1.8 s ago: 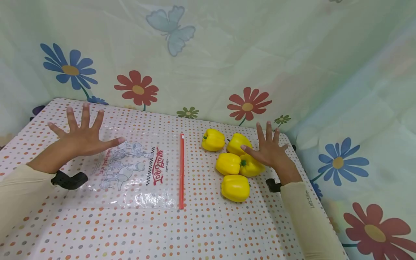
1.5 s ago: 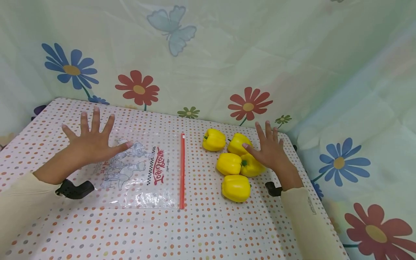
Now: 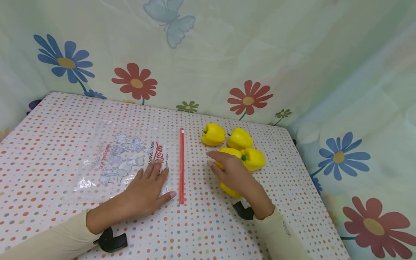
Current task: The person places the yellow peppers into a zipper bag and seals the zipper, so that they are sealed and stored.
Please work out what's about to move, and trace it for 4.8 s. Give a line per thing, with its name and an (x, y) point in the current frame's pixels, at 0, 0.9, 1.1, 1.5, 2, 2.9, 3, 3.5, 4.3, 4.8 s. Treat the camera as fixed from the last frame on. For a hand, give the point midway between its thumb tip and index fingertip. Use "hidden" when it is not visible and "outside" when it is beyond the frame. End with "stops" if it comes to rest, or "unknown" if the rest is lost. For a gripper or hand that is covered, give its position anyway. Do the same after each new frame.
clear printed zipper bag with red seal: (130, 161) (127, 160) (126, 159) (125, 159) (124, 158) (128, 153) (128, 154) (128, 153) (129, 152) (134, 146)
right hand: (217, 160) (194, 180) (191, 180) (188, 178) stops

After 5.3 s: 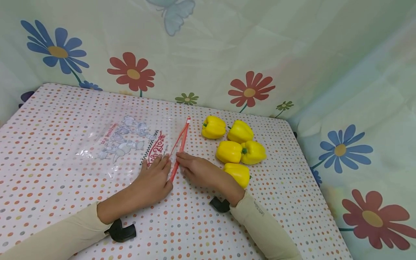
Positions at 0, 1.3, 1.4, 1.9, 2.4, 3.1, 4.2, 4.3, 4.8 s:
yellow bell pepper: (229, 152) (229, 152) (229, 152) (229, 152) (229, 152) (229, 152) (225, 152) (224, 152) (220, 142)
left hand: (179, 170) (172, 164) stops
right hand: (188, 165) (189, 163) (189, 163) (189, 163) (212, 148) (243, 145) (236, 148) (234, 148) (232, 139)

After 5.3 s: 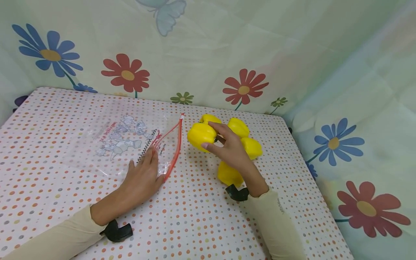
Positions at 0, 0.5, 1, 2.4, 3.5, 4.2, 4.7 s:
yellow bell pepper: (202, 136) (185, 139) (178, 140) (172, 139) (165, 137) (160, 137) (155, 135)
right hand: (214, 133) (197, 135) (189, 136) (189, 135) (190, 131) (187, 130) (183, 127)

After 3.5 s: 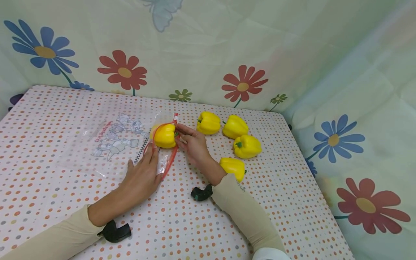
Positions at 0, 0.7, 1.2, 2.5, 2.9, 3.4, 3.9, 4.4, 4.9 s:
yellow bell pepper: (163, 135) (159, 135) (154, 133) stops
right hand: (189, 129) (185, 128) (181, 125) (191, 123) (206, 123) (230, 131) (247, 137) (249, 149) (247, 160)

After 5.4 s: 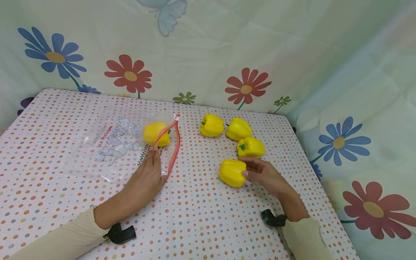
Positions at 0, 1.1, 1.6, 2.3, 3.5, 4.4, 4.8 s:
yellow bell pepper: (233, 173) (213, 153) (197, 145) (180, 143) (169, 139) stops
right hand: (249, 166) (230, 146) (214, 139) (198, 135) (185, 131) (198, 134) (195, 133)

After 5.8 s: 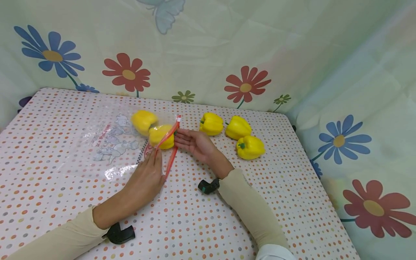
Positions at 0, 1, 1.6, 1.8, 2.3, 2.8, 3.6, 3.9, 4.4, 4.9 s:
yellow bell pepper: (162, 136) (150, 135) stops
right hand: (190, 130) (180, 128) (188, 127) (194, 127) (221, 117) (234, 115) (225, 119) (222, 116) (225, 118) (221, 120)

